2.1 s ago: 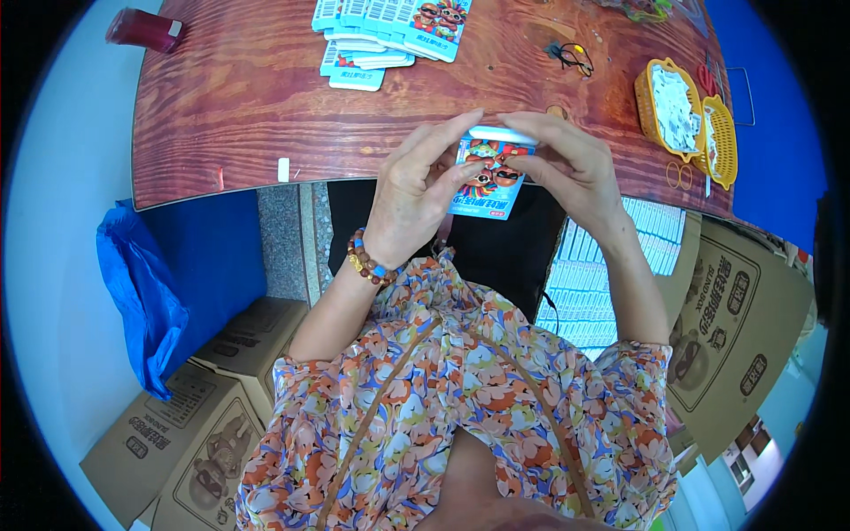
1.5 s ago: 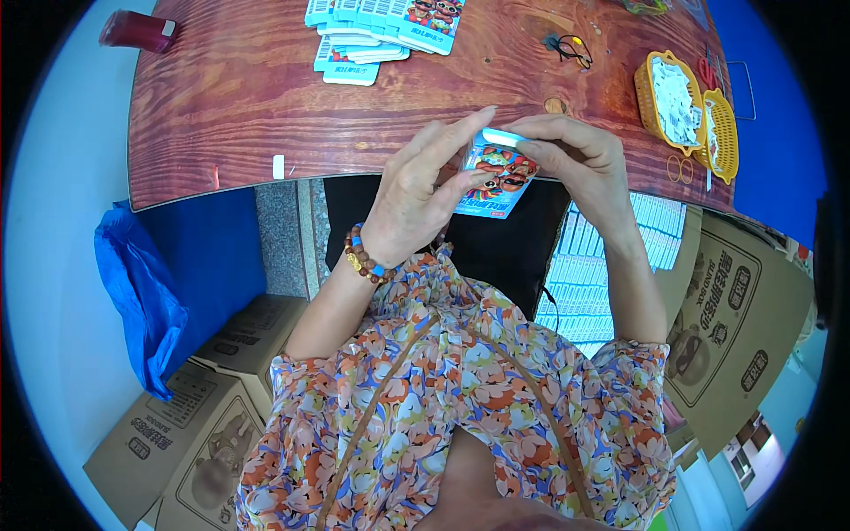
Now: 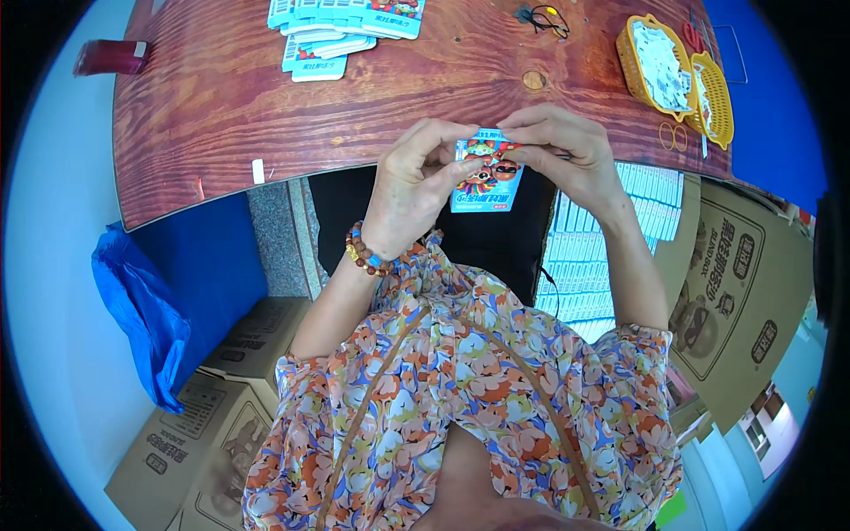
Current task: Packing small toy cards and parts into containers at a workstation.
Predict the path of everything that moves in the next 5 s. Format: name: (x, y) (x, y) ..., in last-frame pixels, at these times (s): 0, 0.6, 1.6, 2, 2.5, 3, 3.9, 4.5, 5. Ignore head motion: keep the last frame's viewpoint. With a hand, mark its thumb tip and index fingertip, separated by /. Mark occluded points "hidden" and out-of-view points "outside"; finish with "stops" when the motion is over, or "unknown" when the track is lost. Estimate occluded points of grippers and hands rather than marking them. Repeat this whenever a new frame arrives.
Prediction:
blue cartoon toy box: (486, 173) (523, 209) (555, 270) (583, 231) hidden hidden hidden hidden hidden
blue cartoon toy box: (393, 12) (393, 12) (393, 12) (398, 0) (431, 56) (409, 66) (434, 118) (444, 140) (448, 159)
left hand: (479, 168)/(477, 126) (515, 201)/(525, 172) (410, 62)/(409, 28) (389, 17)/outside (386, 74)/(366, 50) (425, 106)/(366, 47) (420, 130)/(389, 74) (433, 152)/(416, 100) (436, 164)/(410, 101)
right hand: (517, 153)/(504, 134) (531, 231)/(525, 204) (552, 264)/(558, 270) (584, 233)/(587, 222) (476, 22)/(453, 9) (480, 38)/(473, 9) (464, 98)/(456, 71) (468, 78)/(457, 69) (471, 106)/(452, 94)

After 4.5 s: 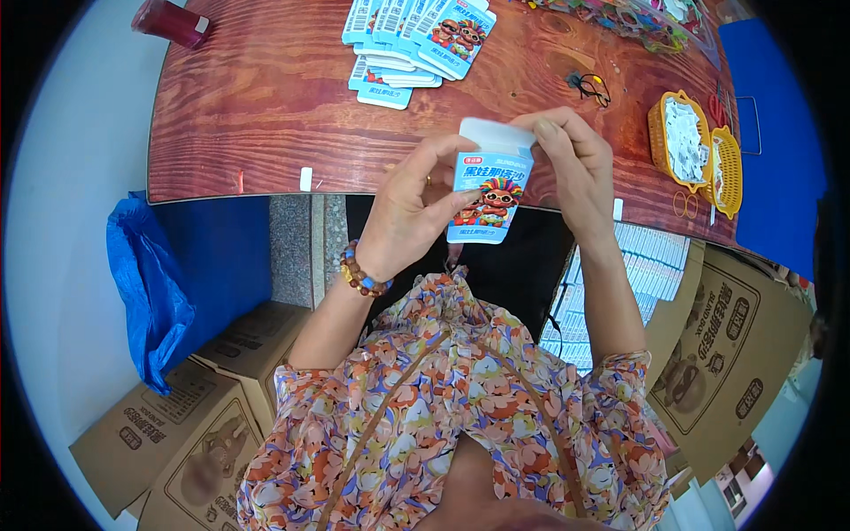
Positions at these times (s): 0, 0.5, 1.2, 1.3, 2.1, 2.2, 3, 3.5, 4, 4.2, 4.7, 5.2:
blue cartoon toy box: (489, 186) (490, 204) (486, 213) (492, 211) (490, 213) (488, 211) (385, 84) (372, 129) (378, 130) (379, 127) (371, 127) (422, 110)
silver-grey toy card: hidden hidden hidden hidden hidden hidden hidden hidden hidden hidden outside (443, 56)
left hand: (477, 196)/(472, 146) (479, 207)/(466, 146) (482, 213)/(483, 151) (485, 211)/(484, 151) (480, 210)/(482, 167) (479, 203)/(481, 165) (442, 119)/(365, 58) (409, 163)/(356, 107) (412, 163)/(357, 102) (413, 161)/(360, 100) (409, 156)/(353, 103) (441, 139)/(378, 78)
right hand: (522, 136)/(512, 125) (519, 160)/(504, 147) (519, 194)/(505, 161) (524, 192)/(514, 158) (517, 190)/(504, 165) (515, 185)/(505, 160) (429, 81)/(420, 89) outside outside outside outside (482, 19)/(484, 29)

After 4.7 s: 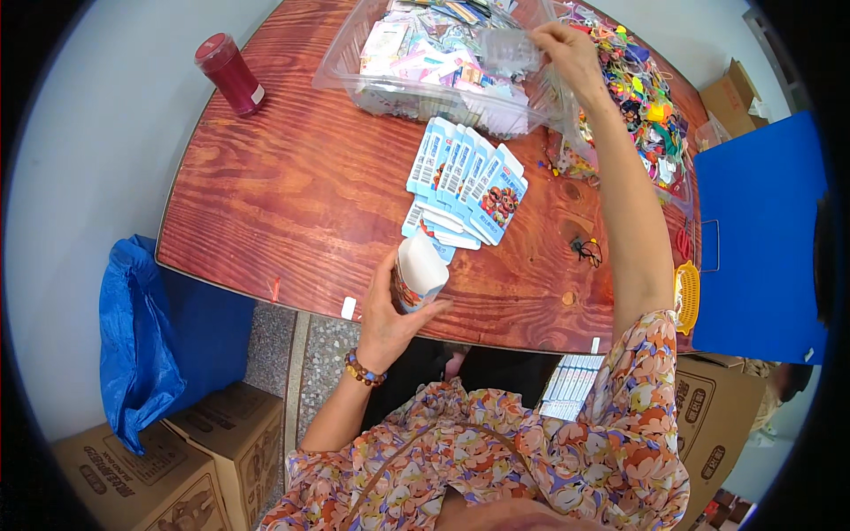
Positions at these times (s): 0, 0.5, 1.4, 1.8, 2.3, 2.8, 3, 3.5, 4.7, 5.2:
blue cartoon toy box: (420, 273) (463, 266) (504, 277) (515, 281) (509, 274) (550, 222) (559, 217) (546, 232) (565, 309) (565, 314)
silver-grey toy card: (510, 50) (508, 243) (519, 274) (516, 269) (514, 264) hidden hidden hidden (569, 304) (570, 310)
small pink plastic toy: hidden hidden hidden hidden hidden (628, 140) (587, 208) hidden hidden hidden
left hand: (450, 306)/(405, 246) (472, 290)/(435, 232) (498, 303)/(485, 249) (511, 309)/(503, 253) (509, 308)/(499, 245) (542, 255)/(531, 193) (548, 250)/(542, 189) (539, 264)/(527, 204) (559, 342)/(559, 284) (556, 345)/(562, 287)
right hand: (533, 36)/(531, 40) (547, 222)/(542, 226) (541, 254)/(544, 234) (534, 269)/(538, 240) (625, 130)/(627, 117) (640, 144)/(636, 145) (602, 206)/(595, 208) (634, 153)/(644, 155) (642, 283)/(647, 281) (655, 291)/(655, 285)

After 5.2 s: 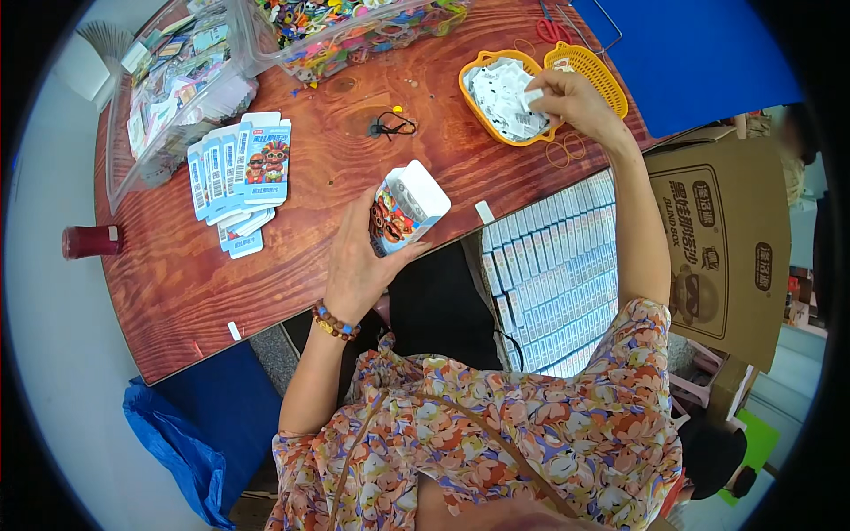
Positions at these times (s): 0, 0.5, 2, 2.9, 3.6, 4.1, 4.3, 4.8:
blue cartoon toy box: (405, 210) (406, 212) (428, 188) (405, 199) (353, 203) (344, 244) (346, 261) (349, 279)
silver-grey toy card: (409, 202) (410, 204) (431, 180) hidden (349, 200) (331, 226) hidden hidden
small white packet: (533, 97) (530, 115) hidden hidden hidden hidden hidden hidden
small white and red sachet: hidden hidden (593, 88) (408, 186) hidden hidden hidden hidden
left hand: (423, 247)/(377, 187) (422, 249)/(379, 188) (439, 221)/(394, 163) (423, 233)/(374, 178) (381, 231)/(319, 199) (335, 259)/(303, 231) (341, 267)/(327, 240) (341, 277)/(322, 254)
right hand: (533, 103)/(531, 97) (535, 115)/(540, 110) (596, 88)/(595, 79) (415, 167)/(418, 163) (371, 240)/(368, 203) (369, 235)/(350, 215) (364, 243)/(344, 226) (356, 244)/(343, 233)

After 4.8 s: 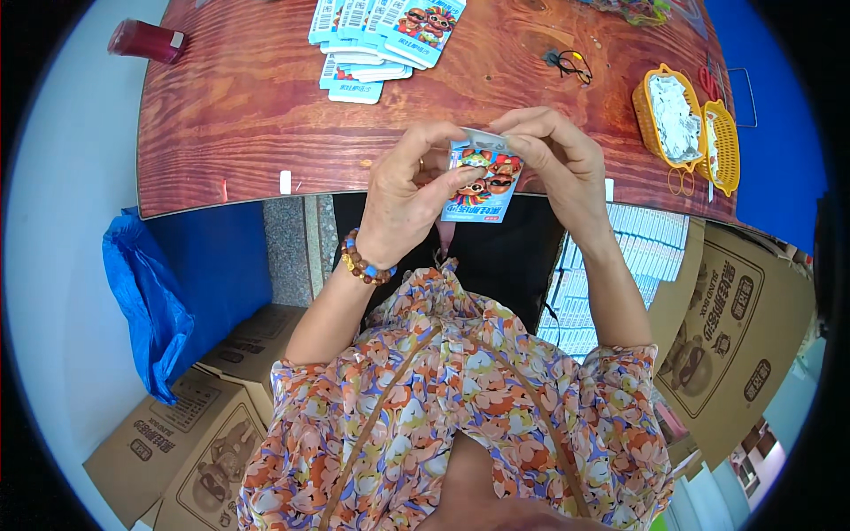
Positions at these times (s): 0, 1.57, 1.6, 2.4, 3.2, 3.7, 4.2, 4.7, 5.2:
blue cartoon toy box: (482, 179) (472, 202) (473, 202) (475, 202) (526, 226) (570, 276) (566, 278) stops
flat blue cartoon box blank: (424, 27) (424, 27) (424, 27) (424, 27) (424, 27) (424, 27) (424, 27) outside (401, 8)
left hand: (473, 173)/(465, 140) (472, 187)/(465, 150) (470, 185)/(465, 150) (467, 177)/(471, 161) (486, 210)/(485, 159) (465, 199)/(473, 160) (439, 45)/(400, 1) (404, 13)/outside (403, 24)/outside
right hand: (511, 149)/(502, 132) (502, 189)/(489, 169) (501, 190)/(487, 169) (501, 178)/(489, 159) (553, 234)/(543, 213) (564, 279)/(573, 278) (566, 288)/(570, 282) (570, 298)/(570, 293) (546, 294)/(554, 295)

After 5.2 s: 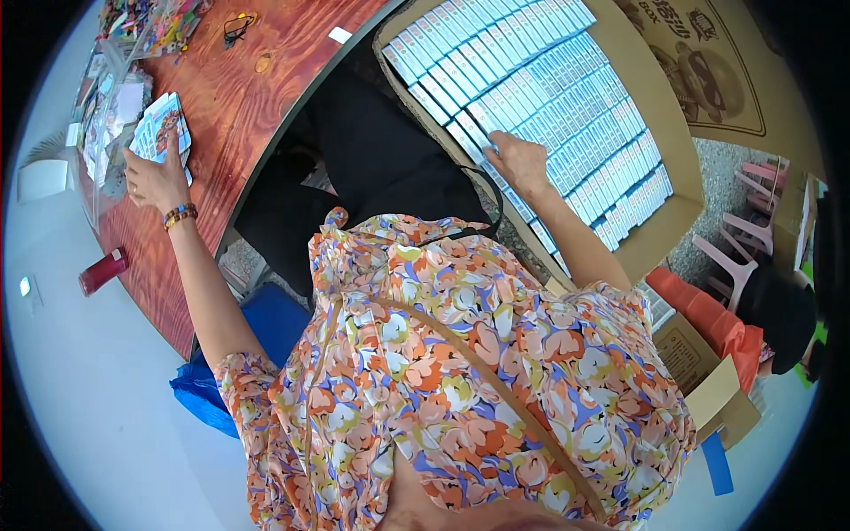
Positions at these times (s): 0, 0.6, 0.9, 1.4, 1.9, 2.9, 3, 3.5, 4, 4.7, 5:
blue cartoon toy box: (489, 126) (461, 119) (387, 133) (345, 145) (342, 154) (358, 152) (362, 150) (392, 107) (513, 93) (512, 110) (523, 124)
left hand: (177, 129)/(125, 148) (424, 160)/(433, 99) (392, 157)/(382, 116) (359, 150)/(292, 106) (378, 170)/(284, 127) (394, 178)/(327, 118) (396, 174)/(328, 116) (417, 118)/(360, 86) (383, 136)/(375, 108) (377, 150)/(368, 123) unknown
right hand: (487, 151)/(496, 144) (496, 120)/(495, 134) (427, 120)/(425, 135) (376, 144)/(354, 106) (364, 141)/(349, 127) (380, 151)/(368, 141) (386, 150)/(372, 142) (420, 139)/(411, 117) (529, 104)/(529, 99) (528, 125)/(533, 117) (543, 122)/(538, 107)

